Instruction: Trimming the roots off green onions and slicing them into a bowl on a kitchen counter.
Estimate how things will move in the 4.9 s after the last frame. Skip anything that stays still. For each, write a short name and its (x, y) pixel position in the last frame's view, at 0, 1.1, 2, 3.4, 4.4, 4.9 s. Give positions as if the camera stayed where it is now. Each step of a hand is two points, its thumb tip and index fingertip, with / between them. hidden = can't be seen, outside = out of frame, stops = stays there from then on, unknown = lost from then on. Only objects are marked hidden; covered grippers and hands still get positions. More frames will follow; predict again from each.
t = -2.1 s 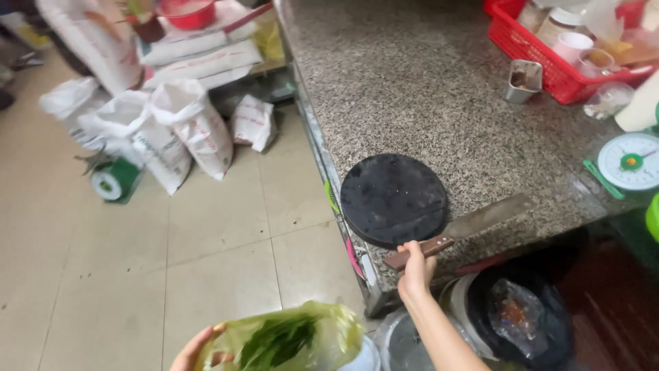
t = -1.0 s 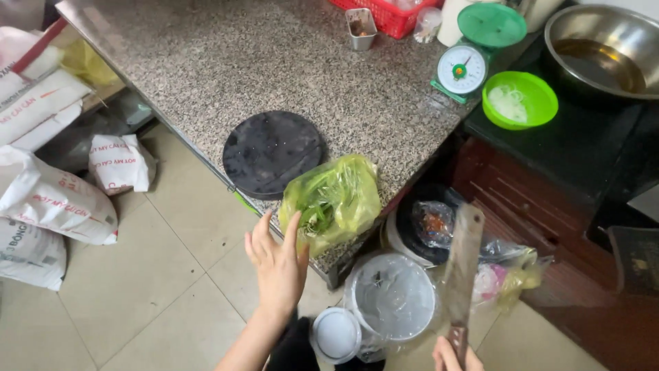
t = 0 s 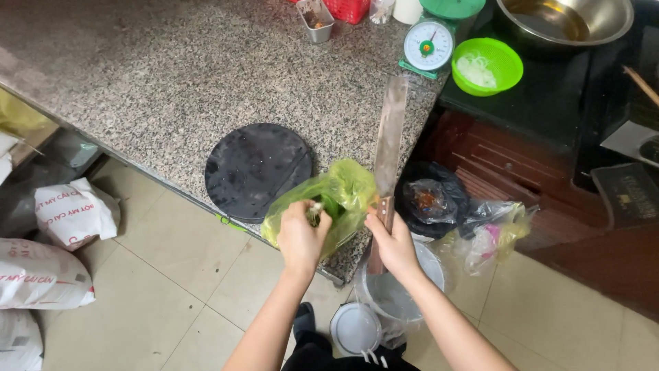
large knife with wooden handle: (386, 173) (395, 157) (462, 226) (468, 310) (467, 304) (462, 298)
yellow plastic bag of greens: (324, 204) (327, 208) (335, 219) stops
bunch of green onions: (319, 209) (292, 177) (288, 299) (394, 330) (402, 323) (412, 335)
left hand: (322, 216)/(314, 210) (281, 158)/(269, 147) (313, 217)/(320, 199) (451, 301)/(416, 246) (459, 302)/(430, 238) (459, 307)/(404, 246)
right hand: (368, 215)/(370, 206) (375, 194)/(376, 187) (443, 277)/(442, 284) (466, 318)/(458, 282) (468, 317)/(464, 284) (467, 309)/(460, 288)

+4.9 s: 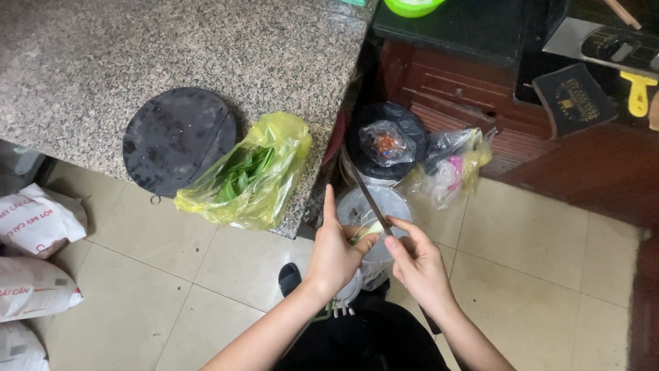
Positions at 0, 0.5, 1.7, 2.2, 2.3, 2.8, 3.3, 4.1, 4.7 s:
large knife with wooden handle: (386, 229) (417, 205) (358, 229) (318, 230) (317, 229) (326, 224) (325, 227) (321, 227) (309, 222)
bunch of green onions: (338, 273) (313, 285) (234, 240) (249, 251) (250, 251) (219, 222) (212, 220) (217, 215) (230, 205)
left hand: (380, 238)/(325, 188) (348, 256)/(329, 223) (263, 204)/(264, 220) (270, 214)/(268, 218) (270, 216)/(269, 217) (234, 199)/(239, 191) (226, 200)/(231, 191) (245, 186)/(240, 180) (244, 179)/(242, 169)
right hand: (389, 239)/(386, 220) (420, 202)/(417, 197) (365, 246)/(353, 231) (321, 234)/(307, 224) (319, 231)/(307, 227) (325, 224)/(312, 218) (325, 230)/(314, 222) (320, 228)/(310, 222) (302, 217)/(301, 220)

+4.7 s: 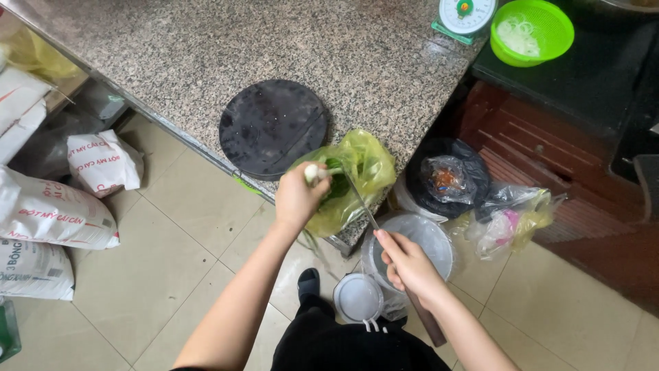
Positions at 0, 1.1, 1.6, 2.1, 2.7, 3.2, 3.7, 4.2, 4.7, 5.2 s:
large knife with wooden handle: (383, 239) (404, 226) (417, 236) (463, 243) (482, 287) (486, 297) (485, 301) (482, 299) (483, 292) (500, 280)
bunch of green onions: (307, 201) (285, 194) (217, 155) (315, 243) (377, 293) (382, 267) (376, 271) (376, 273) (386, 286) (380, 258)
left hand: (327, 181)/(326, 170) (308, 180)/(305, 166) (209, 133)/(191, 96) (322, 169)/(333, 145) (457, 269)/(455, 256) (461, 278)/(456, 267) (458, 280)/(455, 268) (463, 289)/(465, 277) (461, 294)/(460, 275) (386, 221)/(398, 216)
right hand: (381, 232)/(372, 234) (403, 209)/(385, 219) (423, 228)/(393, 220) (477, 249)/(436, 223) (490, 306)/(475, 257) (485, 310)/(474, 262) (488, 310)/(474, 265) (483, 305)/(470, 280) (484, 283)/(474, 268) (492, 272)/(474, 251)

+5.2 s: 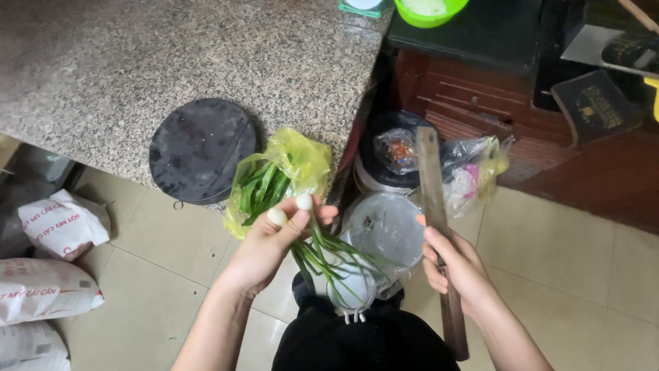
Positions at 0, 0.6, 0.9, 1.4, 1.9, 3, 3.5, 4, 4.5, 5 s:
large knife with wooden handle: (440, 237) (385, 208) (346, 211) (473, 326) outside outside outside (529, 243) (498, 253) (508, 316)
bunch of green onions: (314, 249) (309, 249) (306, 268) (368, 327) outside outside (610, 202) (392, 240) (328, 355) outside
left hand: (309, 213)/(324, 204) (274, 175)/(317, 184) (294, 168)/(338, 223) (384, 264)/(390, 283) outside outside (610, 199)/(603, 192) (372, 240)/(377, 239) outside outside
right hand: (428, 231)/(414, 216) (356, 227)/(355, 205) (310, 232)/(323, 230) (430, 278)/(427, 309) outside outside outside/(644, 245) (527, 206)/(504, 234) (494, 223)/(459, 248) (532, 300)/(458, 304)

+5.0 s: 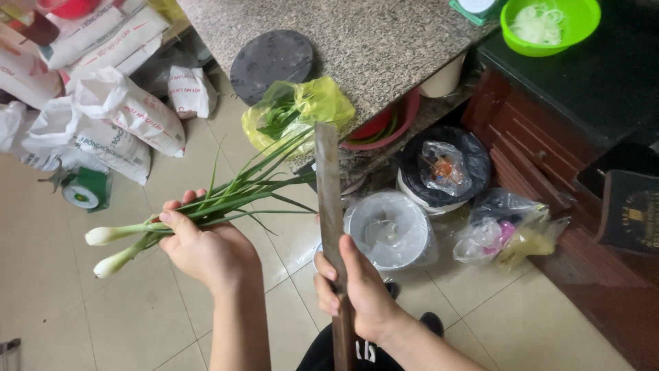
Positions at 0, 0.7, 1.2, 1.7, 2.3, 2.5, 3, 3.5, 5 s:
large knife with wooden handle: (334, 247) (358, 255) (362, 246) (388, 231) (386, 214) (380, 220) (399, 225) (403, 213) (395, 217)
bunch of green onions: (206, 208) (201, 217) (217, 216) (211, 220) (235, 219) (237, 224) (234, 216) (238, 215) (254, 210)
left hand: (163, 216)/(172, 215) (172, 220)/(173, 222) (179, 220)/(185, 223) (165, 232)/(176, 229) (174, 226)/(186, 224) (186, 226)/(197, 222) (157, 222)/(174, 225) (196, 206)/(185, 213) (229, 206)/(212, 202)
right hand: (348, 239)/(315, 224) (371, 214)/(325, 231) (372, 207)/(364, 241) (407, 200)/(350, 208) (405, 181)/(369, 177) (381, 189)/(378, 227) (401, 194)/(391, 221) (409, 181)/(387, 210) (402, 186)/(376, 215)

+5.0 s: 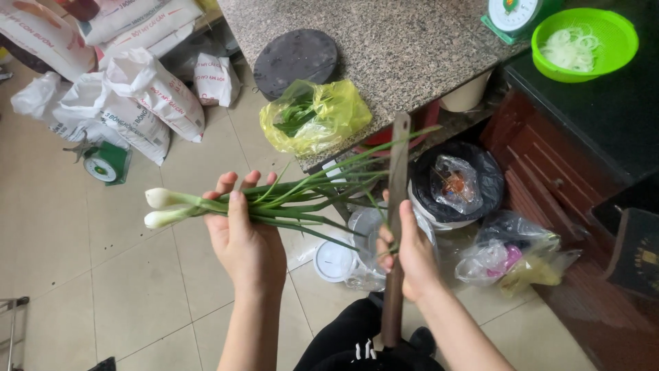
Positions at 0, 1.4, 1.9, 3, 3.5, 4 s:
large knife with wooden handle: (395, 227) (394, 222) (397, 206) (412, 239) (479, 233) outside
bunch of green onions: (257, 203) (243, 207) (254, 205) (254, 222) (373, 233) (529, 328)
left hand: (234, 196)/(217, 191) (225, 200)/(209, 199) (240, 196)/(225, 192) (226, 183)/(251, 176) (391, 205)/(390, 222) (569, 331)/(556, 351)
right hand: (406, 196)/(377, 222) (420, 194)/(372, 205) (414, 169)/(379, 170) (411, 200)/(398, 220) (448, 224)/(455, 209) (608, 355)/(654, 360)

